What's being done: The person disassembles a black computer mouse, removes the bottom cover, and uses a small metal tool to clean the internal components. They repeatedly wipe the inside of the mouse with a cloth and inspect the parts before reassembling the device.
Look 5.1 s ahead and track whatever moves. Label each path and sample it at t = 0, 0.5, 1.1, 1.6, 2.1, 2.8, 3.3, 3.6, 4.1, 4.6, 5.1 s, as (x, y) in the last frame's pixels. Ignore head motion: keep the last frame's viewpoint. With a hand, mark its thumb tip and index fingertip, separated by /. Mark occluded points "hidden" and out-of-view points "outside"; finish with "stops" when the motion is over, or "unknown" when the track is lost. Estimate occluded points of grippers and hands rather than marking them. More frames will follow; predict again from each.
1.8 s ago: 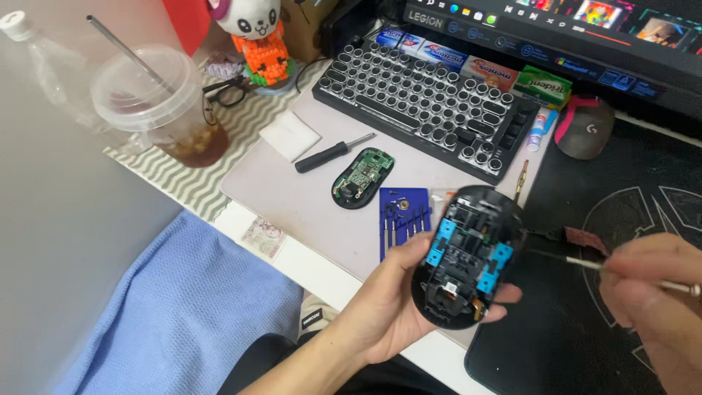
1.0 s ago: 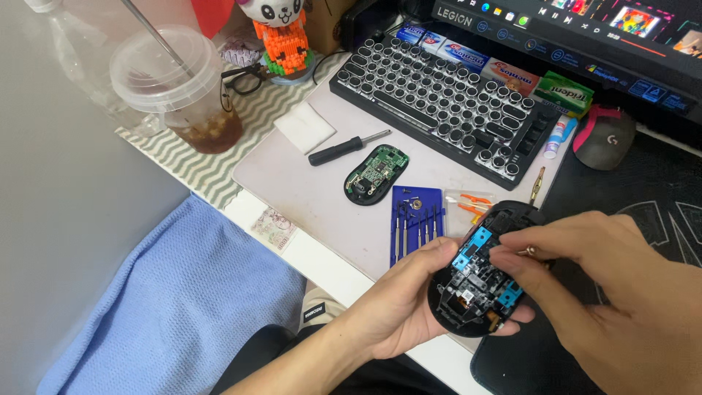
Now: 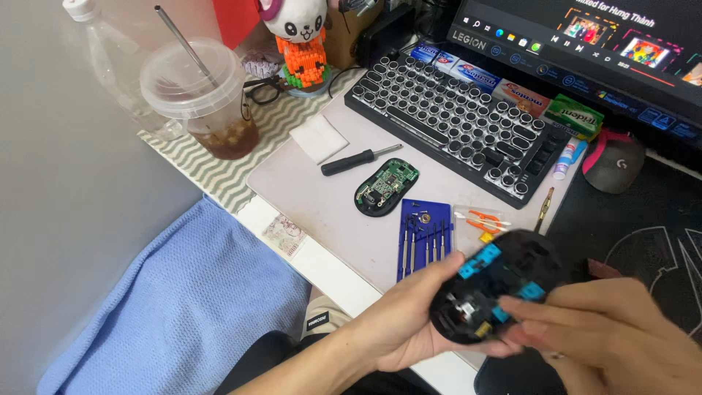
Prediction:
black mouse top shell with blue inner parts: (496, 286) (497, 290) (495, 289) (510, 299) (512, 304) (499, 318) (490, 327) (488, 330) (487, 331) stops
small silver precision screwdriver: (535, 340) (559, 316) (515, 309) (514, 356) (542, 316) (628, 314) (643, 363) (644, 359) (641, 364) (636, 355) (638, 366)
left hand: (464, 255)/(511, 272) (465, 263)/(480, 276) (465, 261)/(475, 276) (470, 267)/(507, 266) (477, 275)/(522, 260) (472, 279)/(498, 284) (476, 274)/(517, 298) (483, 278)/(519, 303) (484, 284)/(512, 305) (483, 276)/(508, 317) (471, 261)/(492, 329)
right hand: (533, 333)/(511, 326) (540, 325)/(511, 295) (503, 307)/(498, 295) (494, 351)/(507, 333) (530, 295)/(519, 298) (580, 305)/(557, 287) (565, 328)/(547, 324) (559, 328)/(551, 358) (555, 335)/(549, 353) (557, 328)/(568, 363) (556, 352)/(536, 342)

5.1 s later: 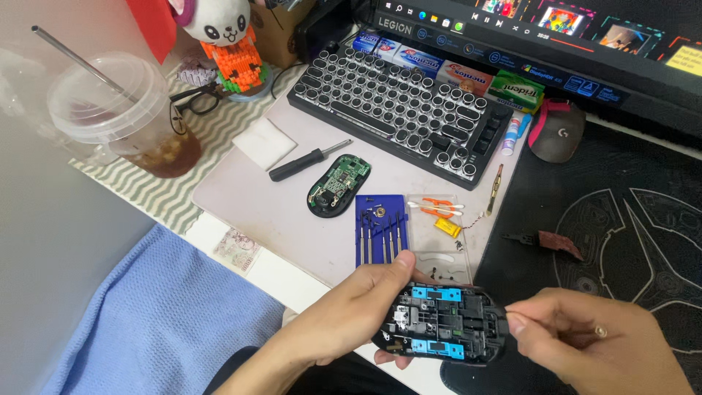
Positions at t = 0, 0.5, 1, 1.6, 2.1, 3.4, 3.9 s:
black mouse top shell with blue inner parts: (441, 324) (460, 304) (472, 325) (473, 329) (489, 334) (496, 350) (498, 338)
small silver precision screwdriver: (587, 330) (589, 349) (568, 361) (572, 356) hidden (646, 366) hidden
left hand: (414, 253)/(444, 318) (453, 337)/(466, 291) (469, 351)/(481, 335) (473, 349)/(480, 352) (476, 367)/(482, 340) (470, 284)/(518, 325) (457, 279)/(503, 307)
right hand: (512, 328)/(494, 321) (542, 317)/(523, 293) (511, 360)/(507, 327) (522, 348)/(519, 357) (526, 385)/(530, 344) (561, 343)/(541, 327) (674, 328)/(614, 280)

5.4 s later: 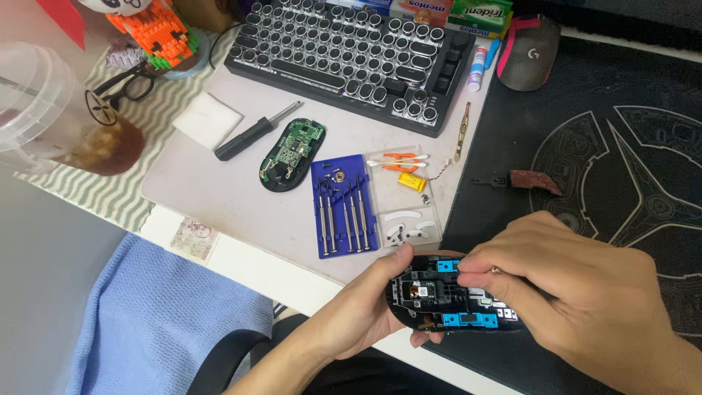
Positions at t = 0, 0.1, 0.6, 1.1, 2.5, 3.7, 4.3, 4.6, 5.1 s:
black mouse top shell with blue inner parts: (461, 293) (462, 293) (464, 301) (464, 288) (472, 290) (461, 283) (463, 278) stops
small silver precision screwdriver: (483, 271) (482, 273) (489, 283) (507, 277) (520, 267) hidden (490, 316) (504, 297) (505, 279)
left hand: (411, 248)/(464, 262) (412, 246)/(466, 261) (417, 249)/(468, 260) (416, 249)/(472, 246) (422, 260)/(477, 251) (415, 252)/(465, 244) (414, 245)/(477, 242) (413, 252)/(472, 249) (411, 256)/(466, 244)
right hand: (475, 265)/(461, 274) (472, 269)/(464, 278) (481, 279)/(473, 288) (493, 271)/(475, 269) (509, 257)/(488, 261) (502, 314)/(472, 299) (491, 304)/(459, 296) (509, 302)/(465, 281) (495, 265)/(478, 267)

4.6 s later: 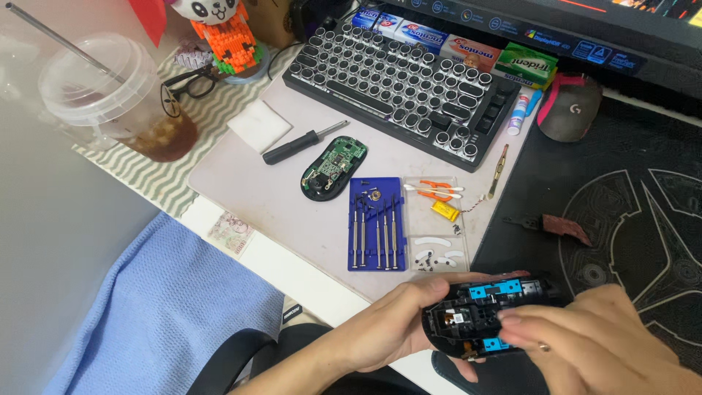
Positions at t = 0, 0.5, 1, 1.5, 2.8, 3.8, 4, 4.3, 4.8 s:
black mouse top shell with blue inner parts: (494, 315) (494, 310) (486, 316) (480, 313) (444, 327) (454, 328) (452, 325) (453, 333) (454, 331)
small silver precision screwdriver: (530, 339) (536, 320) (555, 357) (660, 253) hidden (602, 334) (597, 330) (602, 324) (599, 319)
left hand: (450, 279)/(504, 286) (450, 283)/(500, 280) (440, 278)/(489, 290) (445, 288)/(478, 274) (450, 348)/(465, 295) (434, 268)/(475, 303) (431, 265)/(479, 294) (435, 282)/(464, 291) (412, 252)/(472, 299)
right hand: (534, 344)/(491, 317) (527, 304)/(509, 304) (553, 358)/(525, 332) (650, 253)/(620, 229) (539, 375)/(519, 329) (534, 328)/(525, 337) (532, 332)/(522, 339) (532, 327)/(541, 359) (534, 325)/(536, 348)

